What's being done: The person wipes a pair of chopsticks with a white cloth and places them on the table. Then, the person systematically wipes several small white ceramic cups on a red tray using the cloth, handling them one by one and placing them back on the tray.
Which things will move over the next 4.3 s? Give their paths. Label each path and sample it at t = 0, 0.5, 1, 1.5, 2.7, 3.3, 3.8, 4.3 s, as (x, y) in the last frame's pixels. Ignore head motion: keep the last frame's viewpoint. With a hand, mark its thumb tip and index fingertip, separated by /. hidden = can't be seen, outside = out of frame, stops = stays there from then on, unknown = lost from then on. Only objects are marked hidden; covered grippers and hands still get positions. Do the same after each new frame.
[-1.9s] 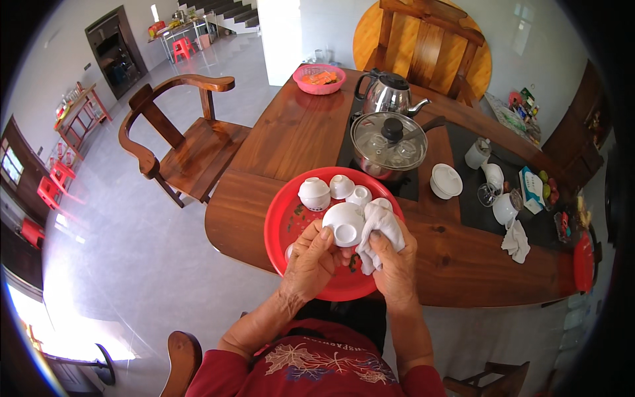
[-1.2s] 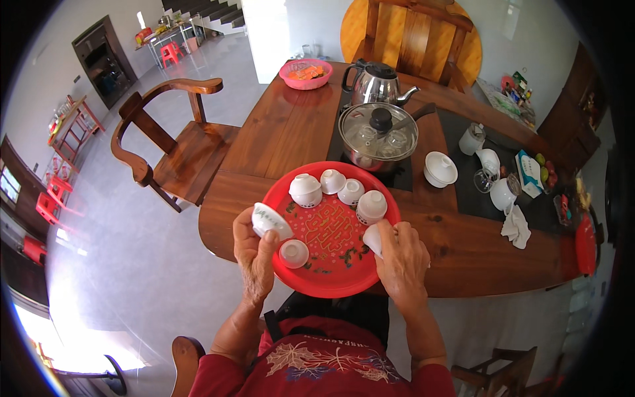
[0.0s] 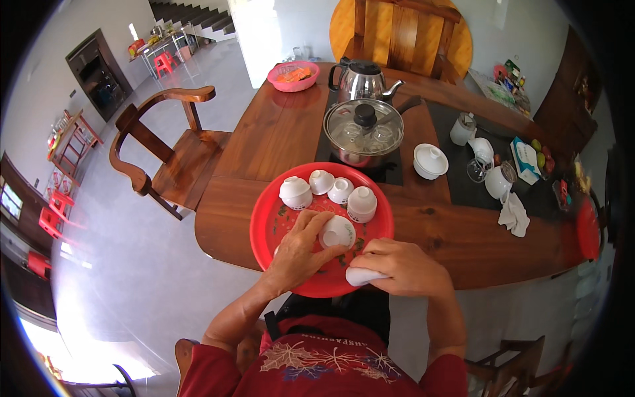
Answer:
white cloth: (363, 275) (391, 264) (377, 259) (329, 269) (325, 232) (324, 247) (328, 249) (357, 237)
shallow white ceramic bowl: (337, 233) (349, 256) (287, 260) stops
small white ceramic cup: (282, 253) (282, 253) (289, 254) (275, 229) hidden (312, 218) (313, 227) (314, 237)
left hand: (343, 251)/(335, 217) (354, 271)/(349, 240) (298, 272)/(295, 240) (292, 230)/(283, 213) (320, 245)/(330, 228) (298, 227)/(321, 216) (313, 240)/(332, 226) (305, 234)/(325, 229)
right hand: (373, 275)/(362, 264) (394, 277)/(383, 252) (380, 271)/(371, 244) (336, 277)/(323, 254) (322, 239)/(318, 209) (323, 255)/(312, 246) (333, 253)/(326, 235) (351, 241)/(349, 217)

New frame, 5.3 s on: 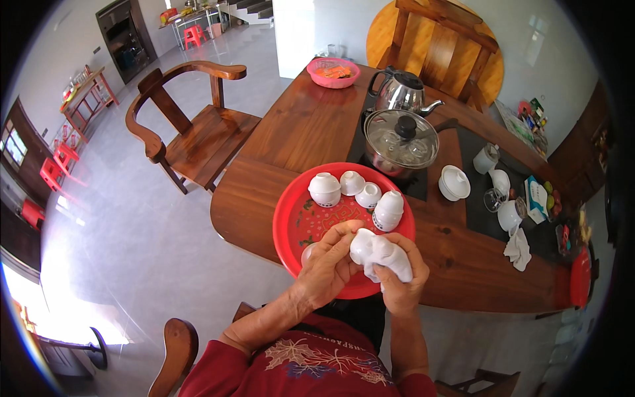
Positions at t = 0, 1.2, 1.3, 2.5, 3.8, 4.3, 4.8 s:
white cloth: (387, 258) (368, 261) (370, 260) (368, 262) (380, 258) stops
small white ceramic cup: (361, 245) (350, 244) (349, 243) (352, 233) (311, 236) stops
left hand: (345, 234)/(363, 224) (350, 245)/(359, 229) (350, 245)/(359, 228) (353, 247)/(356, 215) (302, 248)/(317, 231) (321, 204)/(321, 173) (328, 196)/(323, 175)
right hand: (373, 264)/(383, 239) (355, 267)/(353, 245) (356, 266)/(355, 244) (363, 257)/(362, 244) (375, 257)/(377, 247) (374, 259)/(377, 247) (373, 262)/(376, 248)

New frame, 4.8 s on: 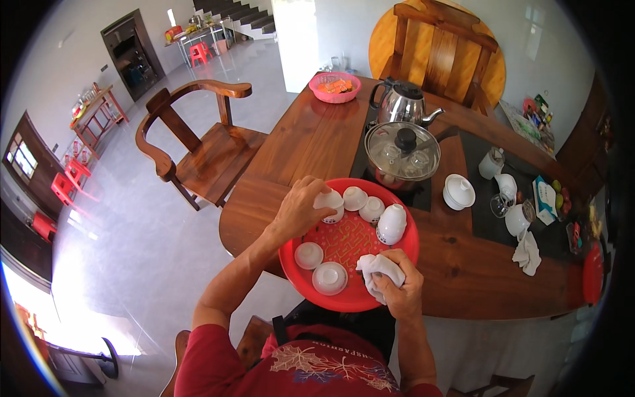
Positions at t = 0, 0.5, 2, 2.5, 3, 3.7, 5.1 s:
white cloth: (379, 273) (395, 256) (415, 256) (441, 254) (393, 251) (355, 241) (347, 254)
round red tray: (348, 244) (348, 244) (348, 244) (343, 238) (322, 219) stops
shallow white ceramic bowl: (327, 201) (331, 214) (386, 277) (414, 270) (365, 266) (327, 246) hidden
left hand: (331, 211)/(326, 191) (317, 207)/(326, 201) (369, 266)/(380, 286) (347, 301)/(358, 291) (331, 284)/(326, 257) (326, 259)/(338, 261) (340, 265)/(348, 255)
right hand: (376, 275)/(378, 262) (387, 257)/(392, 243) (410, 257)/(415, 237) (445, 248)/(446, 230) (392, 242)/(395, 230) (351, 245)/(354, 224) (337, 256)/(340, 233)

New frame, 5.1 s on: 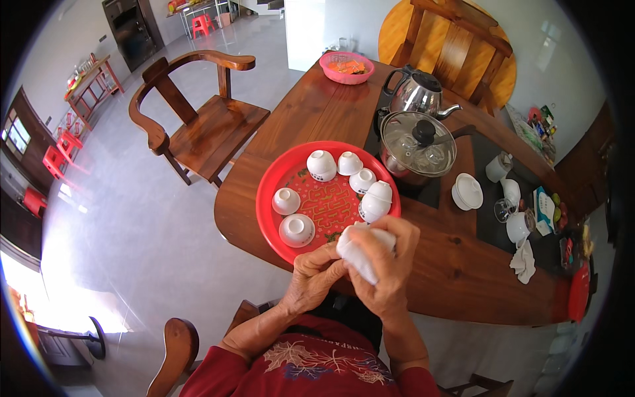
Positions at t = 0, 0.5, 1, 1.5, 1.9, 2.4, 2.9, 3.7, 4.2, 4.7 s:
white cloth: (361, 251) (381, 252) (410, 237) (367, 251) (355, 244) (393, 252) (406, 251) (400, 268) (382, 263) (384, 268)
shallow white ceramic bowl: hidden (355, 226) (378, 260) (362, 233) (363, 235) (365, 238) (371, 251) (372, 260) (286, 193) (288, 198)
left hand: (348, 260)/(357, 250) (335, 243)/(350, 244) (355, 258)/(369, 263) (347, 245)/(364, 242) (344, 243)/(360, 242) (335, 239)/(353, 233) (339, 248)/(361, 243) (372, 278)/(362, 230) (291, 205)/(279, 178) (296, 207)/(283, 177)
right hand: (349, 252)/(357, 228) (377, 250)/(388, 229) (399, 237)/(401, 214) (355, 250)/(365, 231) (353, 243)/(362, 221) (383, 253)/(395, 232) (392, 253)/(400, 231) (389, 269)/(390, 246) (374, 267)/(376, 248) (373, 274)/(378, 254)

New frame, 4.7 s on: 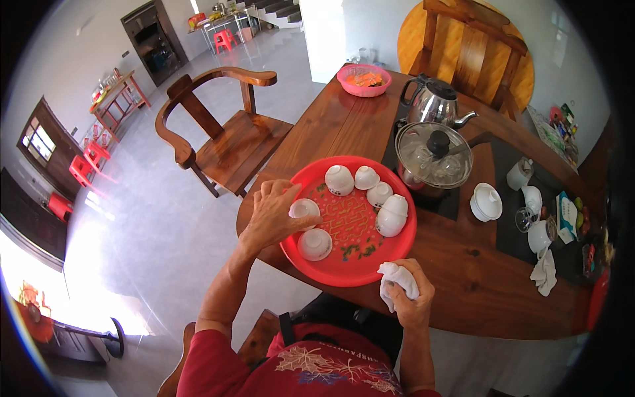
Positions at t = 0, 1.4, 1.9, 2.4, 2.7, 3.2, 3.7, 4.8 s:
white cloth: (398, 282) (400, 262) (380, 265) (376, 281) (382, 253) (369, 273) (408, 247) (386, 254)
white cup with dark pattern: (339, 180) (368, 251) (364, 249) (359, 247) (359, 255) (371, 258) (383, 261) (372, 229)
left hand: (315, 221)/(302, 192) (369, 254)/(376, 231) (374, 269)/(390, 255) (360, 240)/(366, 238) (364, 241)/(378, 239) (371, 253)/(381, 255) (377, 262)/(382, 259) (357, 239)/(362, 236)
right hand: (387, 287)/(392, 267) (388, 261)/(401, 249) (378, 266)/(379, 249) (369, 278)/(382, 256) (371, 254)/(376, 231) (355, 274)/(364, 251) (405, 230)/(404, 222) (384, 255)/(394, 236)

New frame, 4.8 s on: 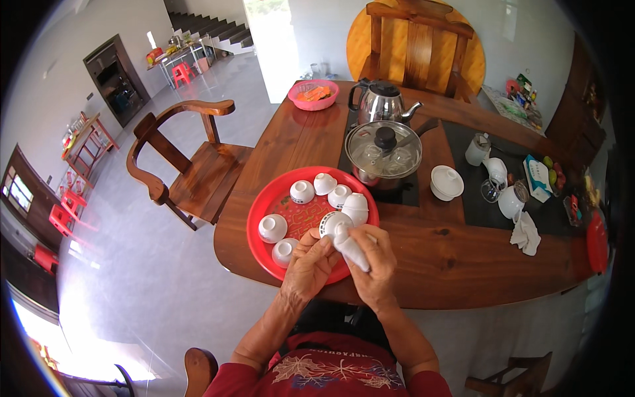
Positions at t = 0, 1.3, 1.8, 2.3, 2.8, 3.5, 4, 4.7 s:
white cloth: (351, 247) (359, 242) (366, 239) (361, 233) (338, 265) (343, 261) (343, 245) (344, 242)
white cup with dark pattern: (334, 227) (332, 232) (339, 240) (347, 253) (338, 236) (333, 245) (334, 251) hidden
left hand: (323, 239)/(327, 236) (313, 232)/(333, 221) (322, 242)/(334, 238) (338, 253)/(348, 240) (319, 233)/(334, 216) (316, 232)/(345, 229) (324, 234)/(349, 230) (345, 253)/(347, 230)
right hand: (351, 249)/(354, 228) (351, 244)/(354, 224) (356, 241)/(362, 221) (353, 240)/(355, 218) (337, 265)/(340, 245) (342, 253)/(337, 237) (347, 246)/(347, 232) (344, 243)/(348, 225)

